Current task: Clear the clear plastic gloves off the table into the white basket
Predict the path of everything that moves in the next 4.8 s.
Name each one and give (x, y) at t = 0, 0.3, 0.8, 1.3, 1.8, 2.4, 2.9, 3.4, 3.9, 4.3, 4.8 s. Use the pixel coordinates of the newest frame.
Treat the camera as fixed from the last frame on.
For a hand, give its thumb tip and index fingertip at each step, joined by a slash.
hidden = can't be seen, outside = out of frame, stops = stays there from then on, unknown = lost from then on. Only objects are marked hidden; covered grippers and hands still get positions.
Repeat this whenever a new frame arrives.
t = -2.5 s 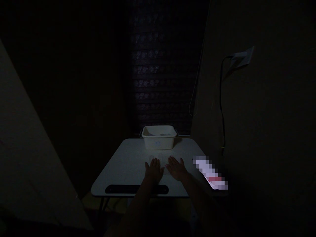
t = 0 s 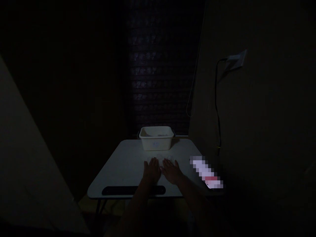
left hand: (160, 168)/(158, 161) (161, 169)/(159, 162) (162, 168)/(159, 162) (156, 166)/(153, 160) (161, 168)/(159, 161) (162, 168)/(159, 161) (160, 167)/(158, 160) (162, 168)/(159, 162) (163, 168)/(161, 162) (158, 171)/(159, 165) (160, 173)/(159, 173)

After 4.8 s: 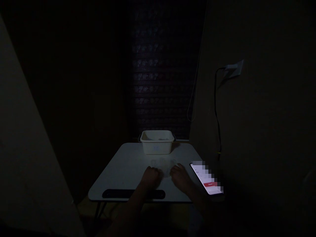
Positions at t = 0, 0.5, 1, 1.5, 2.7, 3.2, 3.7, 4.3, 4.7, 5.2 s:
clear plastic glove: (164, 167) (164, 166) (163, 169) hidden (158, 174) (164, 177) (162, 176) (165, 177) (162, 179) (164, 177)
left hand: (160, 177)/(159, 177) (158, 167)/(159, 168) (153, 160)/(152, 161) unknown
right hand: (173, 176)/(171, 177) (171, 170)/(168, 168) (173, 163)/(173, 164) unknown

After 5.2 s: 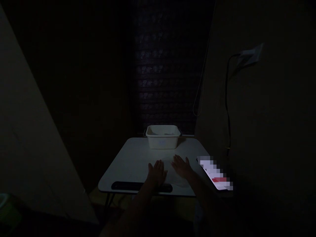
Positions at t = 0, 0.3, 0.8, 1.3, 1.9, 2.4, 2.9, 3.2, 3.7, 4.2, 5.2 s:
right hand: (173, 164)/(172, 159) (169, 164)/(169, 158) (172, 164)/(172, 158) (166, 165)/(165, 159) (179, 164)/(178, 160) (167, 171)/(165, 164) (183, 167)/(182, 161) (178, 168)/(176, 161) unknown

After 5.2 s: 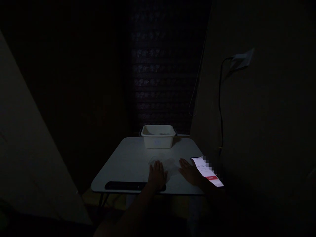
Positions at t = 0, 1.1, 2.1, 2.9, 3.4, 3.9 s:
left hand: (166, 172)/(162, 164) (160, 169)/(156, 162) (164, 172)/(159, 171) (163, 172)/(159, 170) (157, 168)/(154, 164) (158, 168)/(155, 161)
right hand: (179, 170)/(178, 162) (175, 170)/(172, 162) (178, 169)/(177, 165) (171, 167)/(170, 164) (176, 170)/(175, 163) (171, 170)/(170, 163)

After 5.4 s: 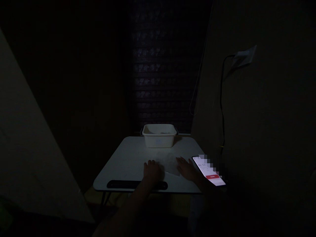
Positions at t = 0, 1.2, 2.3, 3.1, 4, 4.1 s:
left hand: (161, 170)/(158, 167) (163, 170)/(154, 163) (158, 164)/(157, 163) (163, 154)/(160, 151) (165, 175)/(163, 168) (165, 175)/(161, 171)
right hand: (178, 167)/(176, 160) (168, 174)/(165, 165) (182, 162)/(182, 164) unknown

